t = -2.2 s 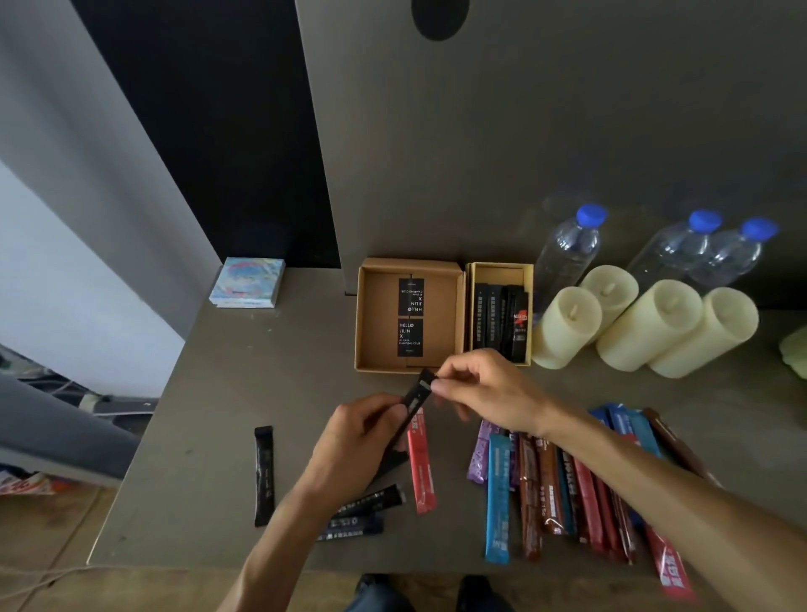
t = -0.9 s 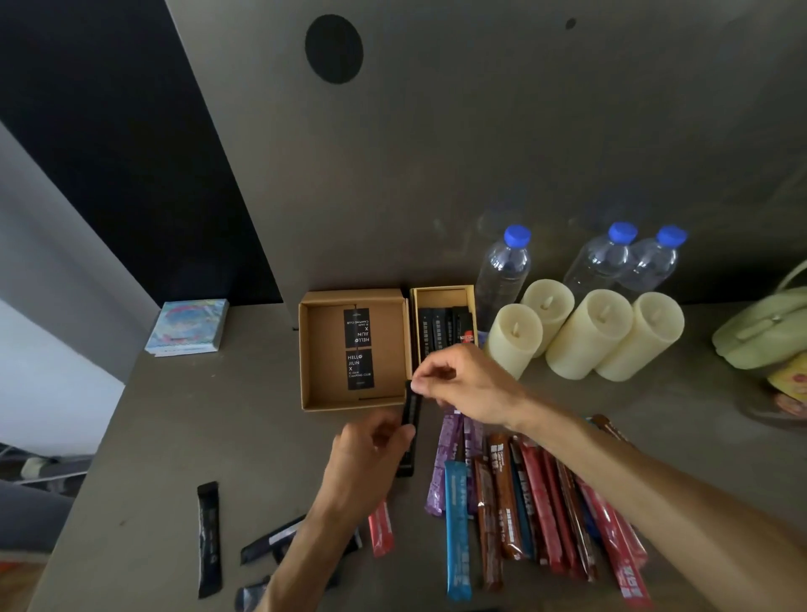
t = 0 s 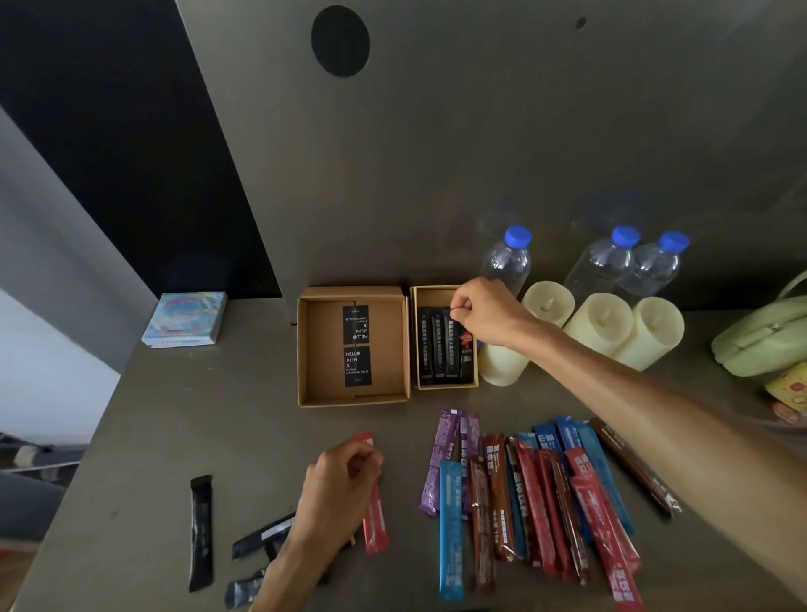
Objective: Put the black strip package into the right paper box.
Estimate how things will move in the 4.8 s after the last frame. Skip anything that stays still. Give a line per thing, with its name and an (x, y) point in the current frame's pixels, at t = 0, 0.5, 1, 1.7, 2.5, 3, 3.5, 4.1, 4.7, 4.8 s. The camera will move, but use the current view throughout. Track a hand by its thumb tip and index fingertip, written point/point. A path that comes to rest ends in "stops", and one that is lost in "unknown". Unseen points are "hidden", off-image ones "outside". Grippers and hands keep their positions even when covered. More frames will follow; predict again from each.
black stick packet with red mark: (279, 536) (279, 536) (266, 527) (315, 453) (468, 341) stops
black stick packet: (255, 541) (255, 541) (255, 541) (255, 541) (255, 541) (255, 541) (255, 541) (255, 541) (250, 502) (254, 485)
left hand: (380, 456)/(385, 458) (314, 493)/(309, 480) (301, 517)/(299, 511) (326, 449)/(327, 466) (399, 447)/(412, 450) (451, 396)/(461, 369) (461, 403)/(463, 368) (311, 510)/(306, 498) (312, 495)/(306, 483) (324, 478)/(315, 464)
right hand: (460, 310)/(455, 321) (456, 316)/(455, 307) (370, 399)/(367, 395) (353, 428)/(361, 440) (481, 308)/(476, 313) (477, 314)/(477, 323) (476, 316)/(476, 316) (376, 441)/(375, 444) (351, 448)/(359, 470) (367, 434)/(367, 445)

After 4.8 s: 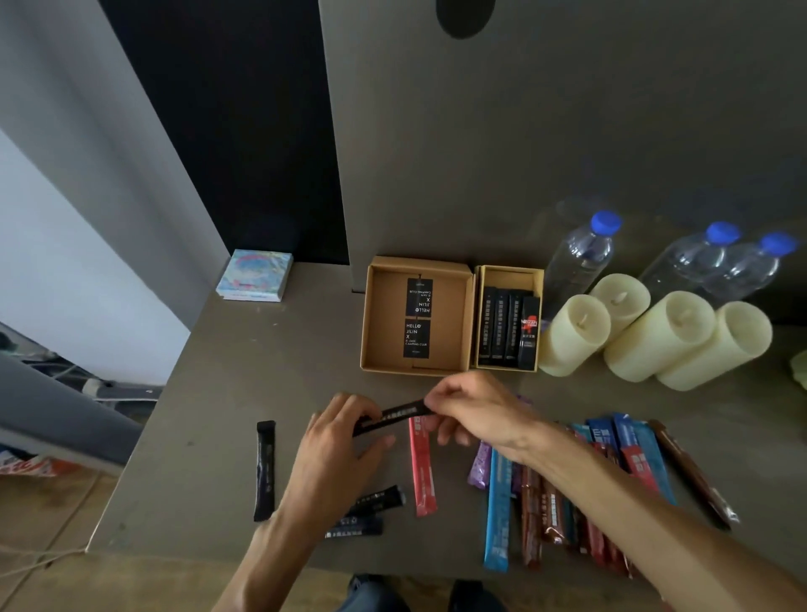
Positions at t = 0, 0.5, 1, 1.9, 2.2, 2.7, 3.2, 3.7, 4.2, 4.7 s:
black stick packet: (392, 415) (464, 389) (527, 318) (498, 323) (514, 314) (504, 329) (494, 325) (488, 327) (486, 319) (486, 319)
left hand: (387, 437)/(380, 422) (430, 406)/(438, 419) (461, 386)/(475, 373) (479, 398)/(492, 387) (478, 362)/(481, 356) (470, 308)/(465, 305) (500, 290)/(513, 273) (496, 300)/(501, 281) (476, 302)/(487, 289) (333, 493)/(343, 495)
right hand: (429, 402)/(428, 412) (478, 375)/(480, 383) (538, 286)/(544, 305) (492, 296)/(489, 288) (543, 285)/(541, 292) (542, 341)/(539, 342) (497, 352)/(502, 365) (501, 363)/(485, 352) (500, 365)/(485, 352) (388, 501)/(385, 486)

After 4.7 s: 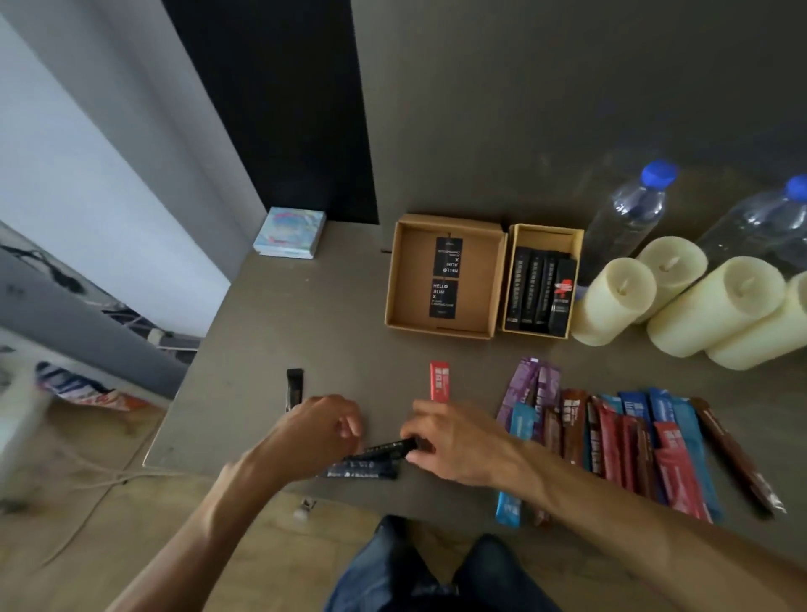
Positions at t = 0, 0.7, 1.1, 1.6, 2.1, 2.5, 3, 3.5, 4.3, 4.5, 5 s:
black stick packet: (385, 450) (423, 381) (529, 330) (552, 317) (565, 276) (543, 281) (540, 286) stops
black stick packet: (359, 471) (359, 471) (359, 471) (359, 471) (359, 471) (359, 471) (368, 458) (375, 447) (390, 397) (431, 356) (516, 346)
left hand: (353, 439)/(361, 441) (398, 381)/(407, 376) (466, 326)/(475, 338) (503, 334)/(505, 344) (509, 329)/(517, 309) (518, 339)/(534, 302) (516, 342)/(536, 307) (361, 450)/(363, 424) (365, 395)/(371, 401) (402, 374)/(408, 380) (475, 331)/(479, 333)
right hand: (404, 450)/(403, 437) (460, 367)/(463, 380) (539, 333)/(537, 351) (553, 324)/(550, 319) (564, 264)/(566, 267) (542, 264)/(544, 260) (541, 263)/(540, 238) (408, 419)/(411, 415) (411, 394)/(419, 404) (457, 338)/(457, 348) (541, 360)/(554, 369)

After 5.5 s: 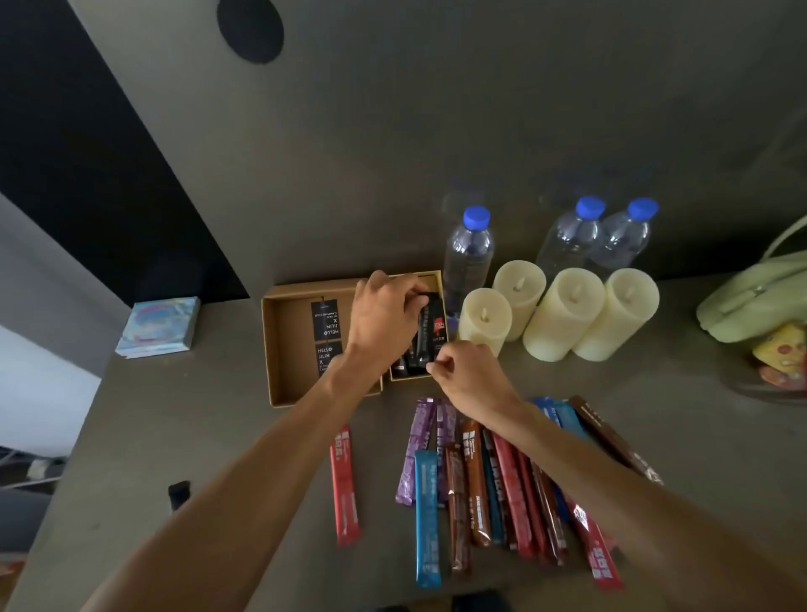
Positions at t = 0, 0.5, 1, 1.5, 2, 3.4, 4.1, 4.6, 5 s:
black stick packet: (179, 495) (179, 495) (179, 495) (158, 540) (236, 450) (322, 410) (413, 334) stops
left hand: (418, 295)/(424, 289) (415, 300)/(415, 293) (351, 320)/(353, 310) (188, 531)/(159, 556) (239, 457)/(233, 451) (301, 414)/(301, 417) (411, 297)/(412, 291) (405, 307)/(402, 283) (406, 309)/(401, 278)
right hand: (429, 360)/(437, 371) (424, 357)/(443, 370) (409, 362)/(424, 374) (248, 436)/(267, 440) (260, 433)/(267, 446) (354, 398)/(357, 406) (420, 360)/(427, 370) stops

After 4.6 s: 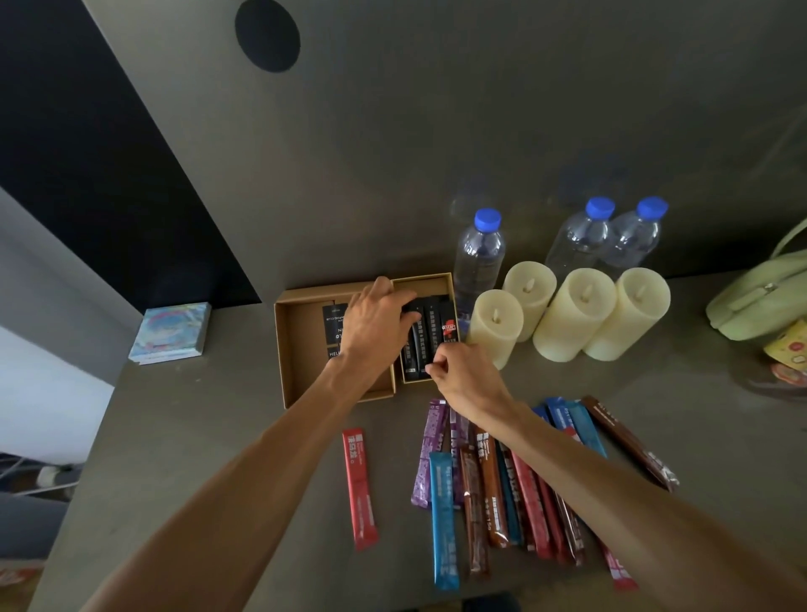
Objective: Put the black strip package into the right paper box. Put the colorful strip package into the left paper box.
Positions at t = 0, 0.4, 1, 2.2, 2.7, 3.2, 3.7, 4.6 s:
red stick packet: (359, 487) (359, 487) (359, 487) (340, 380) (309, 344) (291, 351) stops
light blue stick packet: (444, 520) (444, 520) (444, 520) (444, 520) (444, 520) (444, 520) (444, 520) (423, 443)
left hand: (417, 310)/(413, 286) (418, 311)/(412, 280) (366, 493)/(339, 499) (337, 413)/(342, 414) (271, 406)/(270, 395) (298, 376)/(282, 377) (299, 382)/(284, 382) (400, 470)/(405, 469)
right hand: (428, 361)/(435, 368) (427, 365)/(436, 371) (372, 427)/(380, 435) (337, 358)/(337, 360) (312, 340)/(314, 339) (304, 351)/(311, 344) (381, 385)/(383, 389) (451, 407)/(455, 406)

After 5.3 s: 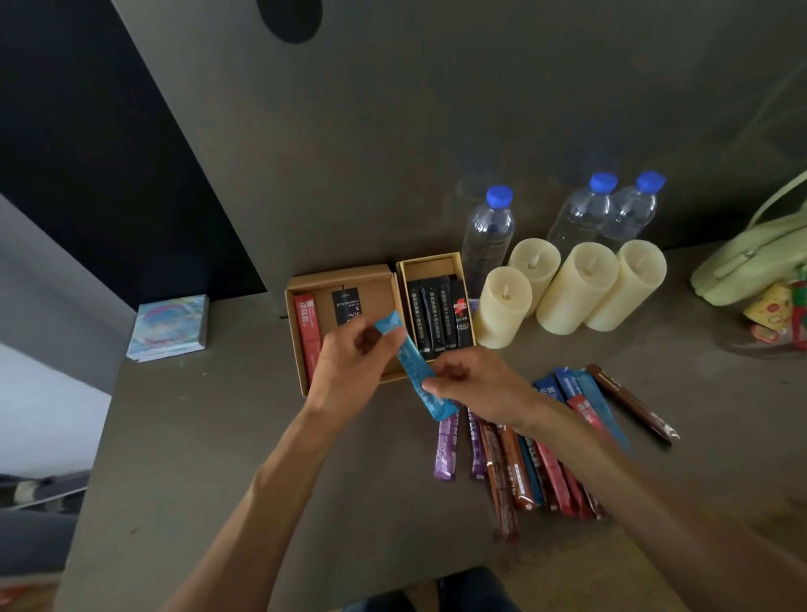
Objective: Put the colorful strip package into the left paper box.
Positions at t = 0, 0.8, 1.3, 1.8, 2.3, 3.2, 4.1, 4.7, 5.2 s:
light blue stick packet: (415, 366) (333, 332) (318, 333) stops
purple stick packet: (446, 444) (446, 444) (446, 444) (446, 444) (452, 414) (396, 371) (356, 331) (346, 331) (344, 331)
left hand: (399, 327)/(398, 332) (312, 350)/(302, 344) (326, 363)/(304, 343) (385, 414)/(378, 414) (433, 434)/(429, 427) (379, 339)/(381, 342) (337, 345)/(285, 328) (334, 344)/(301, 338) (321, 350)/(279, 332)
right hand: (424, 384)/(423, 385) (343, 334)/(347, 331) (335, 333)/(342, 333) (426, 355)/(429, 359) (468, 367)/(474, 373) (414, 398)/(410, 401) (361, 335)/(363, 342) (355, 338)/(358, 333) (368, 338)/(373, 336)

